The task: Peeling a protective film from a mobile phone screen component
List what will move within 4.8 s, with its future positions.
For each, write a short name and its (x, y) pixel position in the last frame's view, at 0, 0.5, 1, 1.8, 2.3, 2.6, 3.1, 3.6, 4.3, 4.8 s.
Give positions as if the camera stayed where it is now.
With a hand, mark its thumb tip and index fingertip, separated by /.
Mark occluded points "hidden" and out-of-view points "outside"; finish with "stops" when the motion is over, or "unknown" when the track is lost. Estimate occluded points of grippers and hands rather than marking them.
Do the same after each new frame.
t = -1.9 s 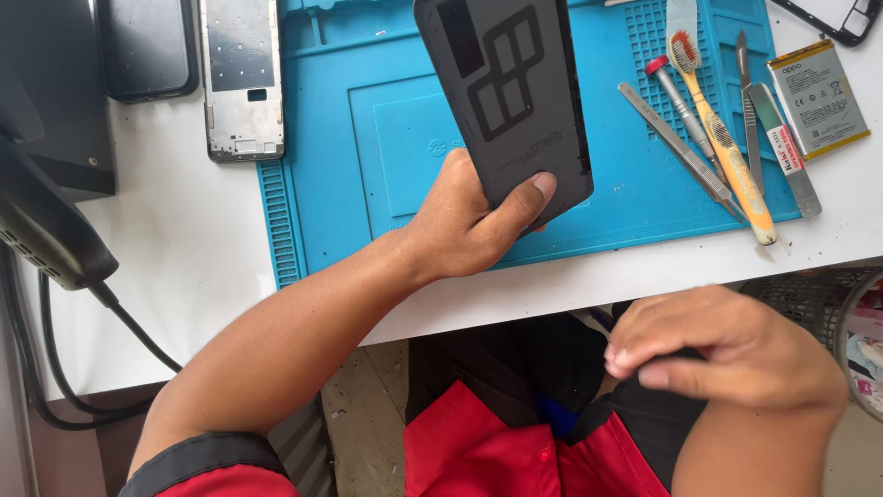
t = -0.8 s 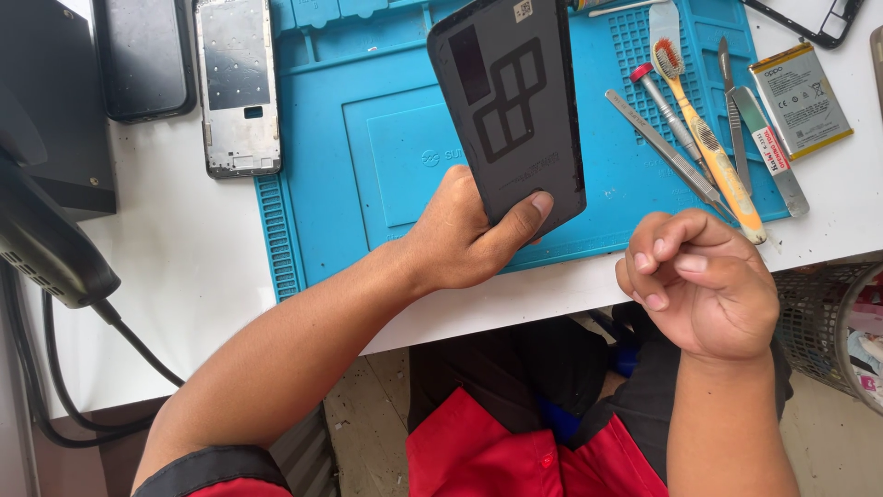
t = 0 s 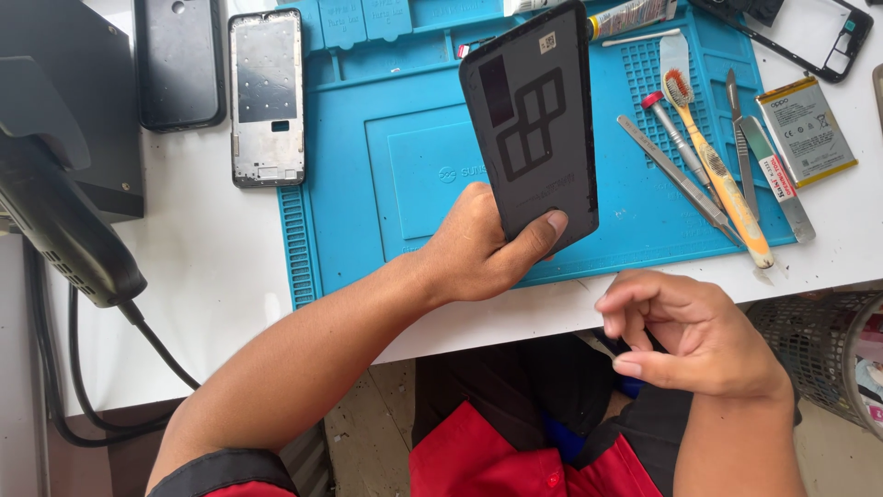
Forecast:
black phone screen panel: (534, 135) (532, 123) (545, 133) (566, 145) (564, 144) (564, 142) (562, 148) (558, 133) (575, 142) (565, 129)
left hand: (557, 216)/(527, 244) (556, 205)/(549, 242) (556, 206)/(534, 240) (557, 220)/(531, 243) stops
right hand: (615, 362)/(601, 310) (642, 228)/(635, 208) (598, 204)/(600, 195) (591, 216)/(590, 224) (593, 203)/(584, 218) (590, 216)/(590, 221) (595, 206)/(591, 213) (594, 206)/(601, 211) (611, 209)/(598, 227) (630, 206)/(609, 212)

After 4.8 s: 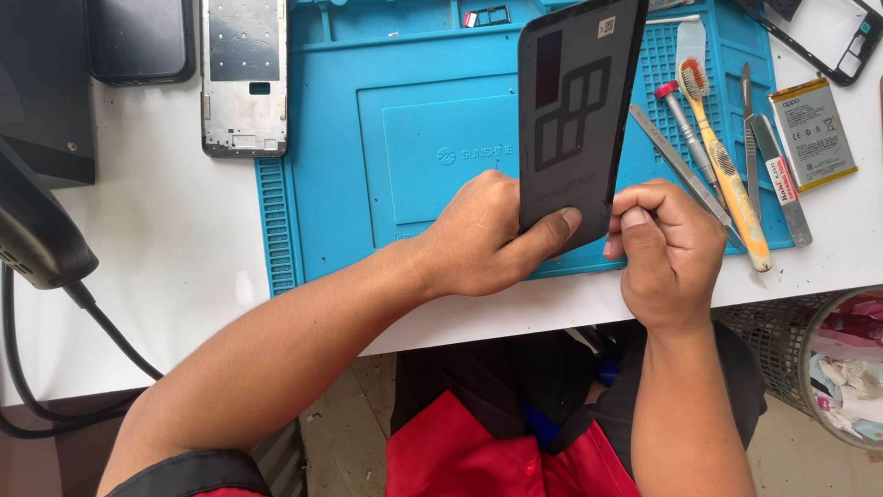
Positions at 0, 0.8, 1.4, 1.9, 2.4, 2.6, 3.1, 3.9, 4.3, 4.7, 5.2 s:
black phone screen panel: (577, 121) (582, 131) (598, 142) (596, 136) (599, 137) (602, 140) (608, 144) (603, 136) (610, 141) (613, 145) (607, 138)
left hand: (569, 216)/(530, 244) (569, 227)/(534, 243) (569, 228)/(530, 255) (569, 223)/(533, 253) (570, 230)/(543, 242) (569, 234)/(535, 246) (573, 239)/(541, 243) (571, 232)/(546, 246) stops
right hand: (636, 208)/(613, 212) (609, 205)/(609, 203) (606, 209)/(605, 227) (619, 203)/(605, 217) (607, 210)/(607, 219) (605, 212)/(606, 226) (607, 210)/(613, 230) (605, 210)/(606, 215) (609, 208)/(610, 218) (611, 209)/(609, 219) (609, 208)/(603, 210)

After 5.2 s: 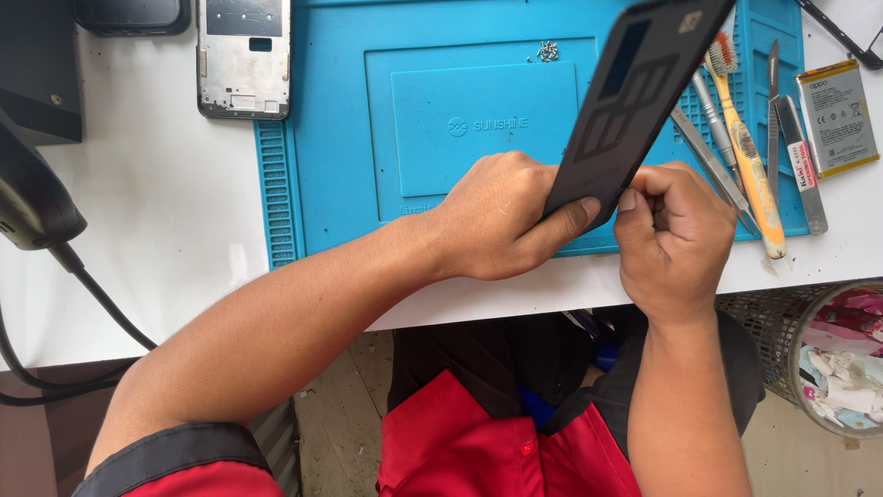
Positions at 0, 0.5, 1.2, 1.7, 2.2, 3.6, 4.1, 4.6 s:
black phone screen panel: (631, 110) (623, 103) (633, 111) (630, 114) (648, 125) (633, 115) (637, 119) (632, 127)
right hand: (627, 186)/(619, 188) (624, 185)/(622, 189) (637, 187)/(623, 195) (637, 180)/(637, 172) (644, 208)/(646, 202) (641, 179)/(632, 174) (625, 180)/(619, 182) (620, 183)/(620, 199)

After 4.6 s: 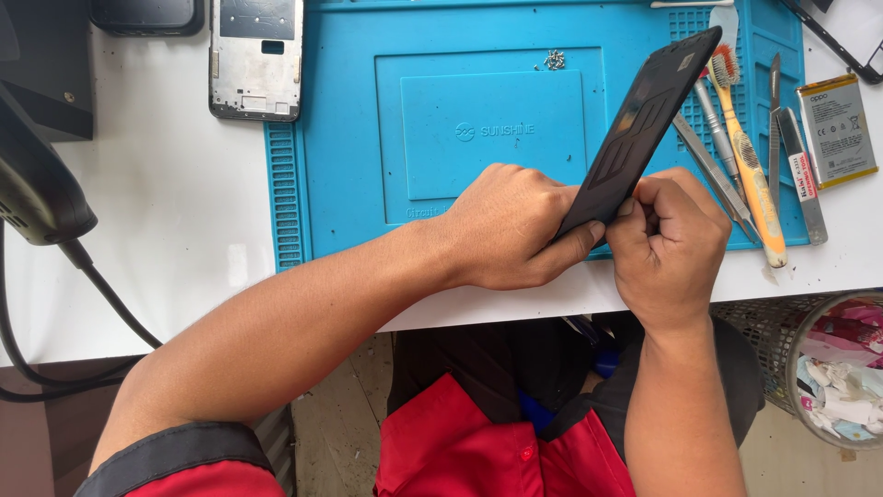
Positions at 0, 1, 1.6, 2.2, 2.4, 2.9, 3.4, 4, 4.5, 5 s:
right hand: (625, 190)/(624, 206) (625, 189)/(620, 206) (639, 191)/(625, 195) (629, 190)/(621, 198) (633, 192)/(630, 211) (643, 188)/(628, 196) (636, 195)/(634, 186) (639, 188)/(633, 191) (646, 186)/(636, 192) (635, 189)/(632, 191)

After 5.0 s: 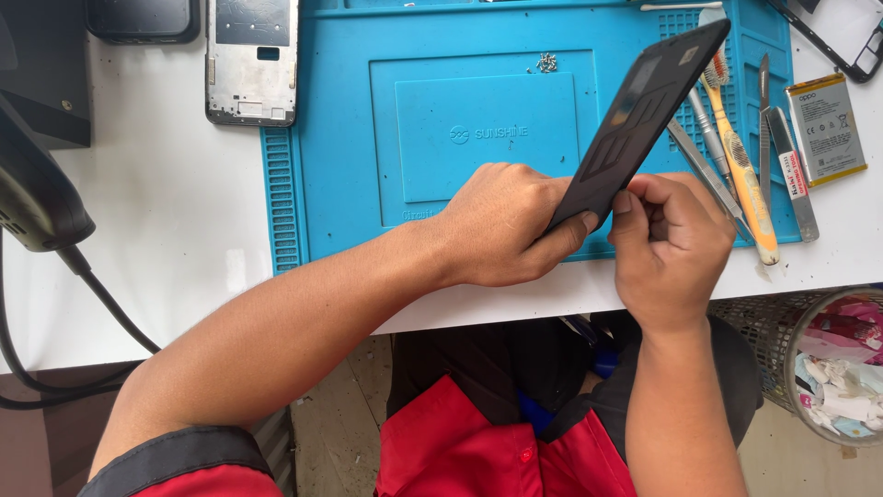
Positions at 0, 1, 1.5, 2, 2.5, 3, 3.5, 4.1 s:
right hand: (627, 189)/(625, 191) (634, 190)/(627, 183) (628, 192)/(627, 183) (634, 190)/(626, 186) (641, 186)/(628, 185) (639, 185)/(648, 182) (649, 197)/(649, 187) (633, 193)/(641, 187)

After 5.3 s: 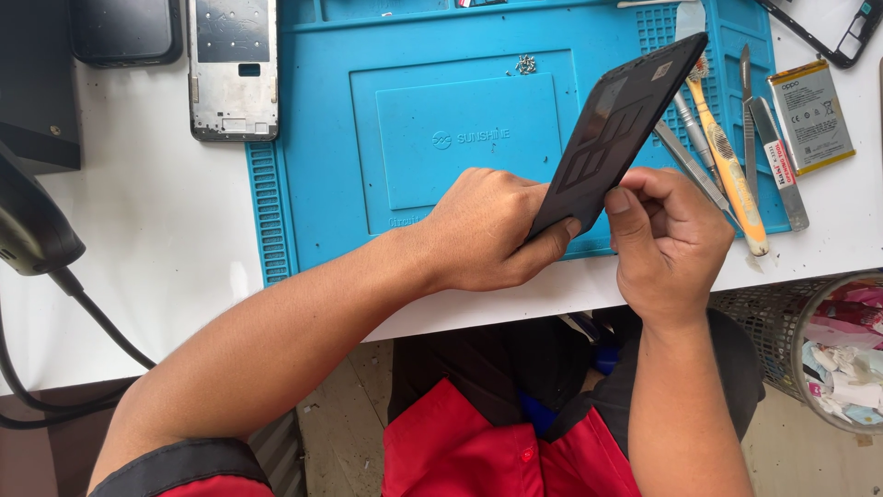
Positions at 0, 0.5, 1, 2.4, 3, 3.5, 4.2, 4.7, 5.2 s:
black phone screen panel: (614, 139) (616, 144) (620, 147) (623, 151) (622, 146) (623, 146) (618, 142) (618, 141) (631, 153)
right hand: (618, 187)/(616, 186) (615, 187)/(613, 196) (619, 189)/(613, 201) (619, 195)/(612, 210) (618, 192)/(614, 203) (628, 196)/(612, 201) (617, 191)/(610, 193) (614, 191)/(610, 193) (628, 202)/(622, 212)

